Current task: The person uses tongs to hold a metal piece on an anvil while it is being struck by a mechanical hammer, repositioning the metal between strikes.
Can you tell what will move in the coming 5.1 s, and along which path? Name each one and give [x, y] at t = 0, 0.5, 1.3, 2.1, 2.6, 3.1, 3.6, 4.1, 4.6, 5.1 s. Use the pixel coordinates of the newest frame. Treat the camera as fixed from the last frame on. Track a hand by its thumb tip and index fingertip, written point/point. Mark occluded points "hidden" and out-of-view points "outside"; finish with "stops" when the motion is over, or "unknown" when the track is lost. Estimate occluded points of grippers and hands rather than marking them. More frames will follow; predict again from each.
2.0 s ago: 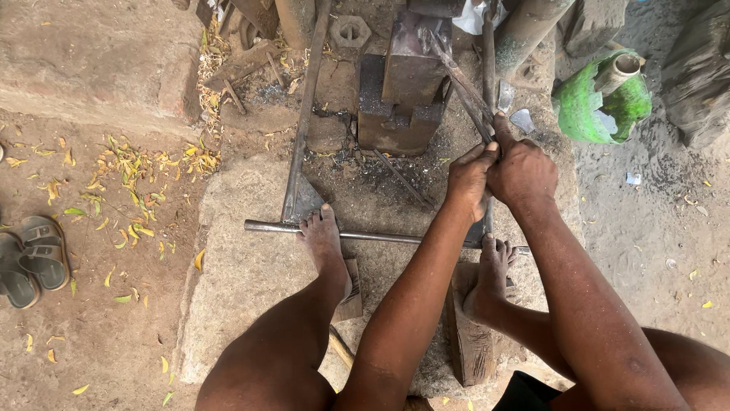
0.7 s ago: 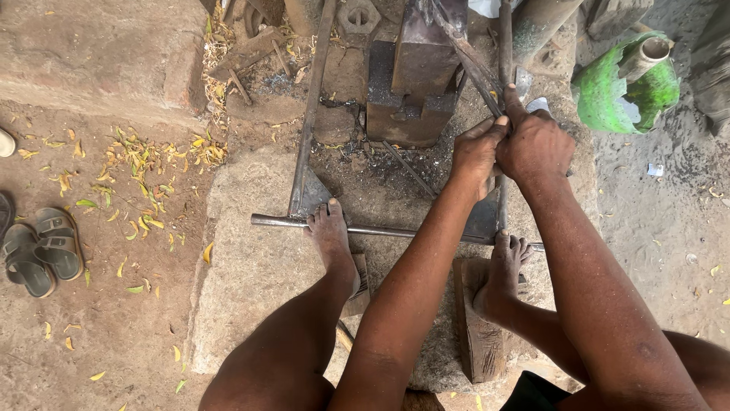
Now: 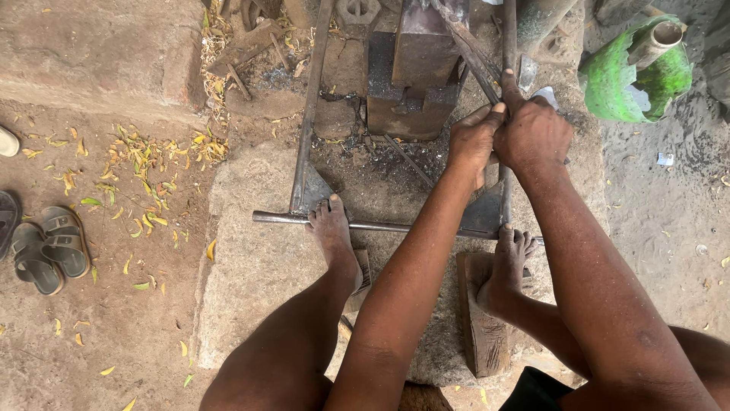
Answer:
long metal tongs: [478, 64] [479, 66] [480, 62] [483, 66] [542, 98] [585, 238] [568, 142] [584, 321] [531, 359] [480, 396]
dark grey metal piece: [427, 3] hidden hidden [434, 1] [484, 34] [603, 194] [601, 77] [588, 108] stops
left hand: [500, 107]/[508, 110] [499, 109]/[500, 109] [498, 110]/[498, 110] [473, 105]/[470, 116] [330, 188]/[320, 182] [302, 216]/[300, 205] [298, 219]/[292, 210] [451, 206]/[443, 206] outside outside/[691, 406]
right hand: [499, 117]/[506, 76] [499, 114]/[506, 77] [498, 114]/[507, 77] [513, 129]/[510, 81] [571, 154]/[566, 116] [579, 263]/[576, 266] [559, 164]/[550, 164] [582, 355]/[586, 343] [501, 403]/[504, 391] outside

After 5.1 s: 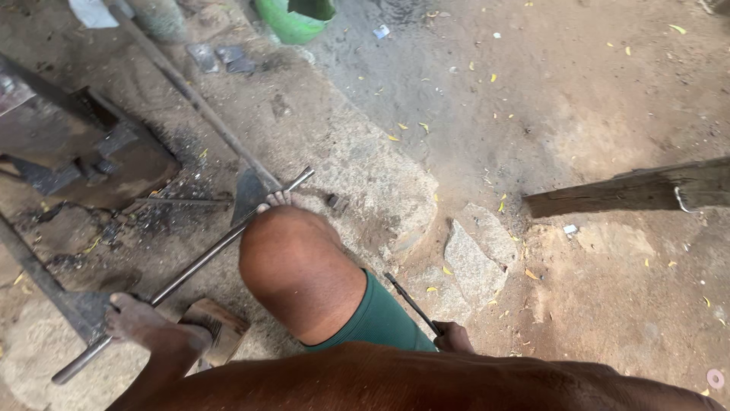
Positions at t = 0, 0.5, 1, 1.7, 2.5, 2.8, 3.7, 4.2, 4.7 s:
long metal tongs: [417, 308] [423, 253] [408, 201] [411, 187] [417, 187] [429, 193] [425, 241] [404, 234] [331, 126]
left hand: [266, 282]/[259, 283] [253, 284]/[250, 278] [227, 263]/[230, 252] [238, 222]/[249, 208] [118, 357]/[114, 355] [95, 363]/[91, 363] unknown
right hand: [439, 341]/[432, 327] [439, 289]/[436, 268] [419, 207]/[420, 201] [423, 181]/[429, 186] [418, 166]/[428, 177] [437, 181]/[443, 190] [441, 273]/[447, 269] [404, 246]/[399, 260] [347, 170]/[338, 149]

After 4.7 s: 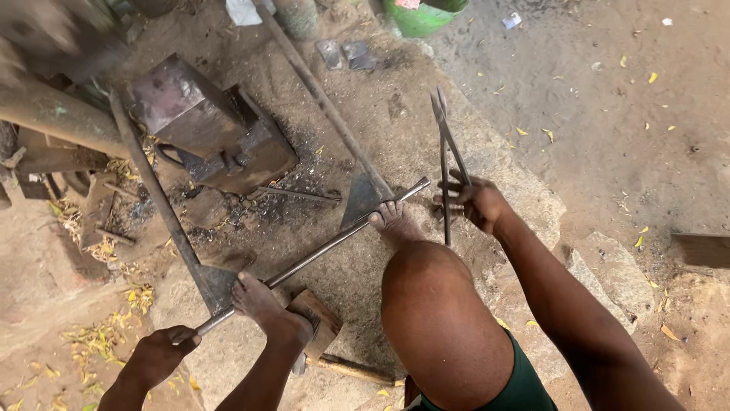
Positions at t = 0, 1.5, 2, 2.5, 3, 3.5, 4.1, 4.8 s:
long metal tongs: [448, 148] [396, 117] [263, 165] [197, 187] [196, 188] [250, 160] [253, 174] [238, 176]
red-hot metal piece: hidden [322, 78] [183, 114] [116, 123] [143, 116] [146, 117] [144, 129] [143, 122]
left hand: [197, 341]/[192, 340] [203, 330]/[199, 327] [209, 320]/[211, 314] [203, 325]/[206, 311] [208, 324]/[205, 314] [202, 327]/[204, 310] [204, 324]/[209, 313] [202, 328]/[207, 317]
right hand: [459, 198]/[449, 172] [433, 154]/[429, 140] [287, 200]/[287, 187] [226, 223]/[223, 211] [232, 235]/[225, 223] [280, 203]/[276, 191] [285, 209]/[281, 198] [265, 211]/[261, 203]

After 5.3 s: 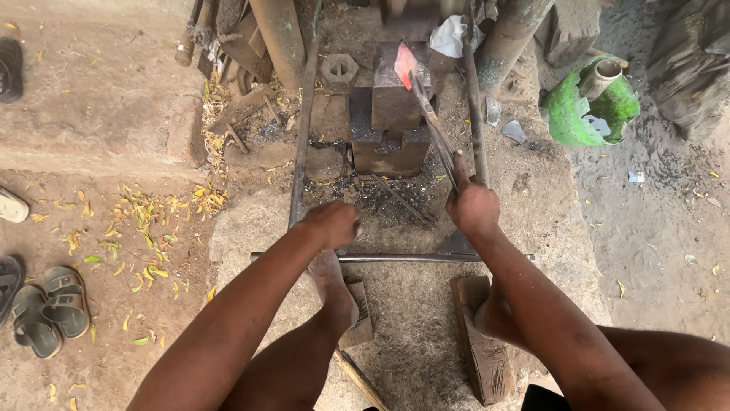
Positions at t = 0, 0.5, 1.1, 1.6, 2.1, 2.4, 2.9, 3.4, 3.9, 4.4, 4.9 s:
red-hot metal piece: [405, 65] [402, 63] [413, 59] [408, 60] [410, 66] [410, 65] [410, 66] [414, 77] [410, 69] [405, 69] [405, 60]
left hand: [355, 233]/[349, 235] [443, 150]/[462, 154] [442, 152]/[457, 158] [437, 164]/[455, 168] [437, 164]/[456, 170] [438, 165]/[457, 169] [439, 169]/[456, 173] [446, 168]/[443, 178] [446, 173]/[442, 187] [445, 175]/[442, 186] [428, 163]/[447, 168]
right hand: [456, 191]/[459, 151] [451, 187]/[458, 149] [440, 200]/[454, 155] [445, 193]/[449, 154] [443, 190]/[449, 152] [444, 193]/[450, 154] [445, 198]/[449, 157] [435, 192]/[428, 177] [434, 191]/[440, 183] [433, 193]/[447, 186] [444, 182]/[438, 196]

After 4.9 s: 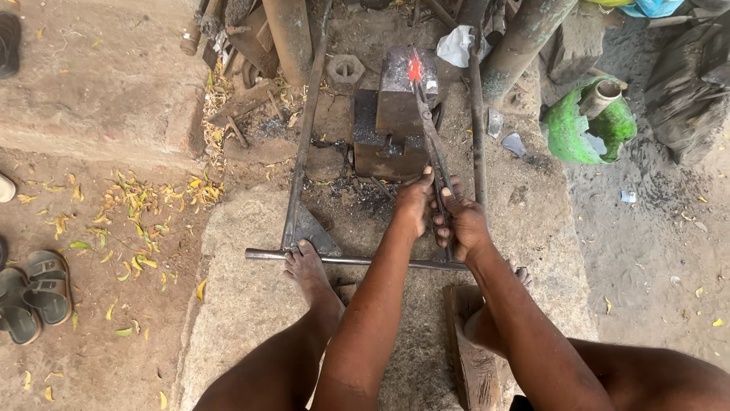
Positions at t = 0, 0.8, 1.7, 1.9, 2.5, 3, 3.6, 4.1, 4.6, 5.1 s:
long metal tongs: [432, 144] [433, 144] [425, 143] [426, 136] [428, 134] [430, 136] [428, 138] [447, 139] [443, 144] [441, 144]
red-hot metal piece: [414, 67] [416, 70] [411, 81] [410, 72] [418, 71] [425, 79] [419, 84] [433, 63] [423, 73] [422, 75]
left hand: [430, 172]/[448, 179] [430, 178]/[455, 181] [440, 177]/[443, 185] [441, 173]/[443, 181] [437, 173]/[441, 176] [440, 173]/[444, 180] [440, 175]/[443, 186] [448, 178]/[458, 180] [445, 179]/[463, 179] [444, 181]/[464, 180]
right hand: [444, 193]/[438, 206] [443, 194]/[438, 211] [448, 196]/[436, 209] [433, 215]/[432, 210] [435, 211]/[440, 171] [431, 208]/[428, 184] [432, 210]/[427, 193] [450, 206]/[464, 166] stops

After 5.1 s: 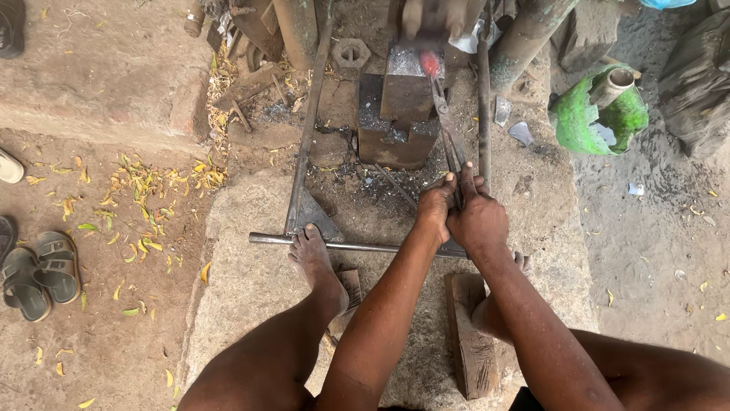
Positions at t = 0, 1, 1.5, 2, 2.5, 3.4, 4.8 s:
long metal tongs: [447, 135] [436, 125] [434, 128] [430, 127] [440, 141] [437, 141] [448, 129]
red-hot metal piece: [429, 63] [421, 59] [418, 61] [414, 66] [426, 71] [421, 67] [443, 58]
left hand: [449, 173]/[469, 172] [452, 163]/[453, 176] [453, 163]/[450, 179] [451, 166]/[444, 183] [433, 172]/[458, 174] [435, 177]/[455, 177] [453, 175]/[453, 180]
right hand: [452, 200]/[469, 161] [448, 195]/[439, 173] [449, 200]/[448, 173] [452, 205]/[459, 193] [446, 202]/[441, 214] [443, 204]/[438, 215] [443, 183]/[441, 183]

